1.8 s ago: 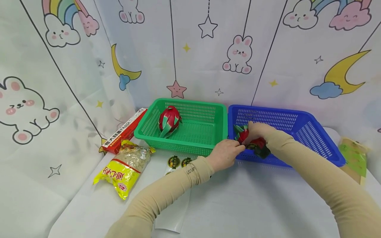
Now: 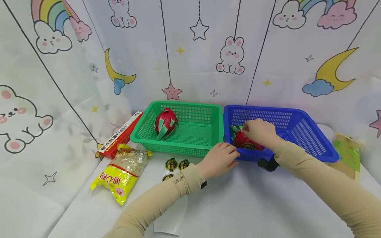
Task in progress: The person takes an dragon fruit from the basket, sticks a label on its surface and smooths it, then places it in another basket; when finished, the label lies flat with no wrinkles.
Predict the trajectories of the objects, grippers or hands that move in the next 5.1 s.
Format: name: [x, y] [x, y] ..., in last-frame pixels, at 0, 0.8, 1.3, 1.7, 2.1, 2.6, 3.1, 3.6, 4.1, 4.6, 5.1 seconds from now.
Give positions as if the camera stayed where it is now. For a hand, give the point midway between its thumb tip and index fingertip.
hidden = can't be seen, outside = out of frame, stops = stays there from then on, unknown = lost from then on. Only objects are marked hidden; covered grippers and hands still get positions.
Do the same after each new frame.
left hand: [240, 159] [227, 171] [224, 178] [217, 176] [209, 165] [198, 151] [195, 136] [198, 122] [196, 111] [186, 109] [178, 114]
right hand: [245, 133] [242, 156] [237, 168] [230, 171] [222, 162] [213, 153] [208, 151] stops

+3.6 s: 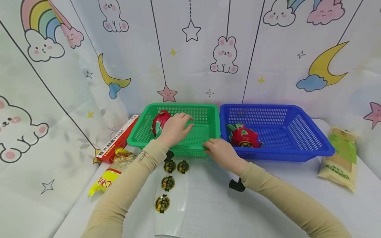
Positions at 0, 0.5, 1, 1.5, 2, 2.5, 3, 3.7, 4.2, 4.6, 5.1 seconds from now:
red dragon fruit: [161, 124] [161, 124] [161, 124] [161, 124] [165, 122] [169, 123] [174, 126] [181, 119] [185, 118] [185, 120] [187, 124]
left hand: [194, 122] [191, 111] [182, 110] [174, 116] [170, 119] [172, 124] [178, 126] [186, 118] [188, 117] [189, 118] [190, 123]

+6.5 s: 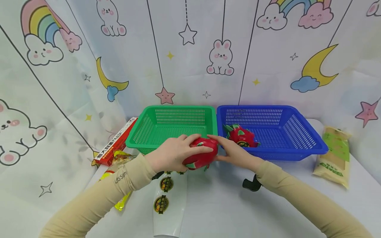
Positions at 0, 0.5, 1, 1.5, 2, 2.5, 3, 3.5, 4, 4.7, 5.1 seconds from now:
red dragon fruit: [200, 153] [211, 173] [214, 184] [216, 180] [215, 177] [209, 181] [207, 182] [203, 183] [202, 186] stops
left hand: [201, 161] [208, 182] [217, 195] [216, 192] [213, 190] [209, 179] [196, 175] [175, 163] [166, 176] [166, 179] [173, 175]
right hand: [211, 148] [217, 169] [220, 183] [223, 183] [222, 181] [217, 184] [217, 186] [213, 188] [208, 188] [208, 180] [205, 175]

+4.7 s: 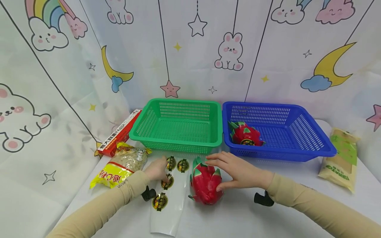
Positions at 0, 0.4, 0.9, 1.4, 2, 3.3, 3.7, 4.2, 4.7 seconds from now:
white sticker backing sheet: [170, 194] [172, 191] [179, 184] [186, 178] [187, 172] [188, 173] [182, 177] [170, 184] [164, 196]
round black and gold label: [167, 181] [172, 178] [179, 169] [186, 163] [190, 159] [187, 161] [196, 158] [205, 158] [208, 159]
left hand: [168, 173] [176, 170] [185, 159] [191, 152] [189, 142] [181, 142] [176, 148] [165, 157] [161, 170]
right hand: [212, 177] [209, 172] [201, 168] [193, 159] [194, 154] [197, 159] [206, 158] [213, 158] [218, 159]

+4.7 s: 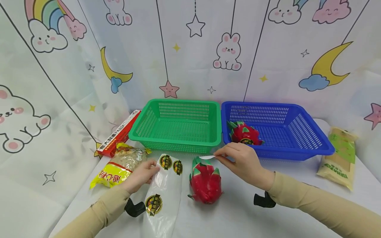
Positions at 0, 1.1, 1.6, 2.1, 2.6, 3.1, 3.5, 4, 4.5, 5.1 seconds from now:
white sticker backing sheet: [164, 195] [162, 188] stops
round black and gold label: [207, 157] [209, 160] [206, 169] [208, 172] [209, 185] stops
left hand: [161, 170] [153, 171] [164, 163] [201, 184] [203, 181] [204, 181] [206, 179] stops
right hand: [217, 158] [217, 161] [214, 169] [217, 171] [217, 182] [217, 184] [217, 184] [219, 183] stops

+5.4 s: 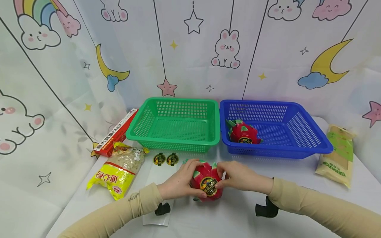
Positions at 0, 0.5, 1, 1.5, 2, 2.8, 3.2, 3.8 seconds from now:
right hand: [220, 183] [215, 172] [210, 176] [211, 177] [212, 178] [217, 178] [214, 179] [215, 181]

